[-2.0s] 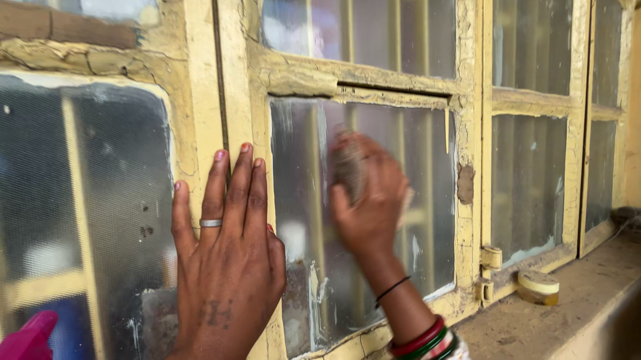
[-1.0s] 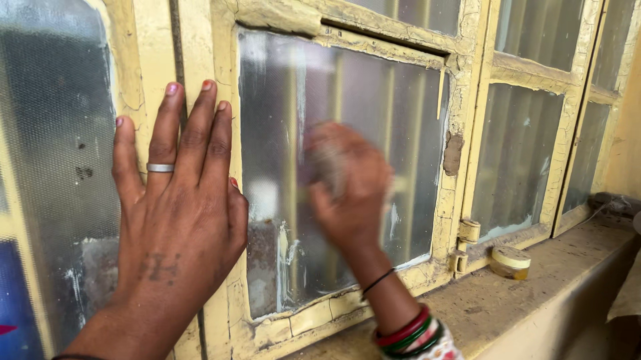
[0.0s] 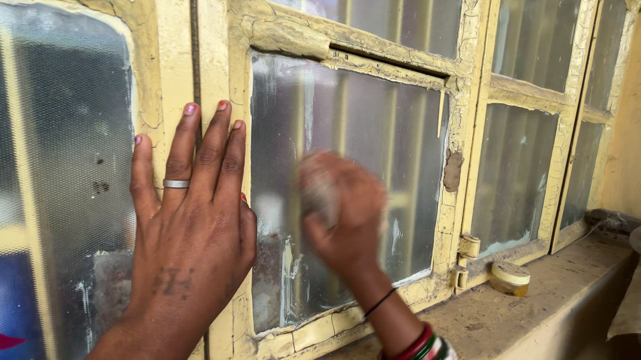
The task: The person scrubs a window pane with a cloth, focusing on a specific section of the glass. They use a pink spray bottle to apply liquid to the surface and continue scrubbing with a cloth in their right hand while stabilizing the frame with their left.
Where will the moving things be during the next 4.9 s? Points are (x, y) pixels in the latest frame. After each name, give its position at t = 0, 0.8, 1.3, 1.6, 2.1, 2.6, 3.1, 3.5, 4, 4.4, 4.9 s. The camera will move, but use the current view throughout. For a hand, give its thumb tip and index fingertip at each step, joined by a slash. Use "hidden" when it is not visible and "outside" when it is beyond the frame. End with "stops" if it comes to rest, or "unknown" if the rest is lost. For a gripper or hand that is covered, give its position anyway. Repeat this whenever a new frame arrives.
grey-brown cleaning cloth: (320, 196) (275, 225) (434, 176) (373, 176) (271, 128) (279, 321) (274, 98) (285, 325) (274, 101) (302, 106) (450, 116)
left hand: (241, 205)/(232, 128) (245, 202)/(235, 120) (236, 206)/(241, 129) (232, 199)/(235, 118) (222, 205)/(226, 112) (250, 181)/(214, 101) (247, 184)/(214, 99) (252, 185)/(217, 104) (254, 180)/(221, 101) (277, 186)/(251, 105) (268, 77)/outside
right hand: (314, 209)/(323, 163) (278, 241)/(278, 188) (417, 183)/(440, 167) (363, 192)/(384, 157) (263, 147)/(263, 87) (283, 331)/(252, 294) (272, 133)/(266, 69) (290, 337)/(245, 319) (256, 130)/(264, 64) (297, 147)/(308, 63) (435, 132)/(461, 94)

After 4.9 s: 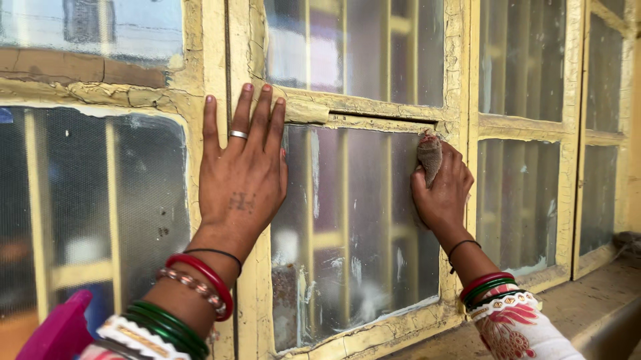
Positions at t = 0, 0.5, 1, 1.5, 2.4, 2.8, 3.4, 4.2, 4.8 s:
grey-brown cleaning cloth: (430, 158) (290, 185) (428, 153) (291, 173) (431, 207) (354, 248) (430, 214) (363, 249) (437, 250)
left hand: (279, 151)/(277, 97) (266, 161)/(273, 106) (260, 160)/(273, 105) (268, 163)/(268, 105) (264, 153)/(294, 93) (337, 204)/(335, 153) (346, 202)/(339, 158) (336, 204)/(337, 160) (333, 207)/(333, 162)
right hand: (419, 172)/(436, 140) (289, 207)/(287, 157) (417, 164)/(436, 142) (283, 195)/(293, 146) (413, 220)/(443, 210) (275, 256)/(314, 205) (425, 229)/(446, 198) (355, 266)/(354, 228) (421, 252)/(446, 249)

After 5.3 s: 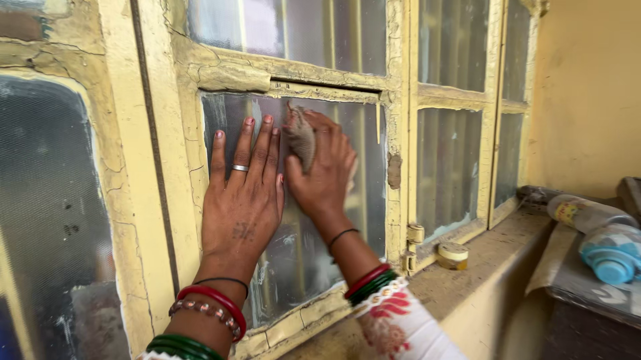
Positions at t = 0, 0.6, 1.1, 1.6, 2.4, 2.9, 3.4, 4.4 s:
grey-brown cleaning cloth: (301, 140) (386, 225) (389, 118) (313, 227) (233, 194) (338, 189) (304, 217) (378, 189)
left hand: (278, 176)/(272, 127) (277, 178)/(269, 128) (266, 190)/(269, 136) (254, 187)/(229, 141) (220, 206)/(193, 156) (210, 223)/(216, 175) (217, 245)/(238, 200) (235, 253)/(231, 205)
right hand: (297, 158)/(309, 116) (374, 226)/(394, 232) (367, 125)/(398, 125) (230, 265)/(242, 209) (237, 214)/(225, 163) (326, 205)/(344, 175) (301, 226)/(303, 187) (365, 199)/(382, 177)

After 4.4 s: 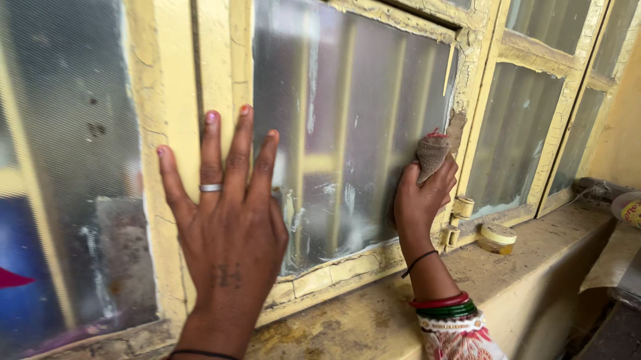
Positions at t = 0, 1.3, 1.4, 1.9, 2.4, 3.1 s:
grey-brown cleaning cloth: (432, 156) (310, 209) (378, 168) (314, 120) (421, 121) (331, 157)
left hand: (267, 194)/(270, 137) (279, 182)/(265, 132) (280, 183)/(264, 132) (278, 181)/(252, 117) (282, 181)/(252, 120) (277, 175)/(254, 116)
right hand: (414, 166)/(440, 144) (308, 216)/(313, 173) (369, 181)/(377, 146) (301, 136)/(335, 85) (403, 136)/(432, 109) (324, 167)/(336, 124)

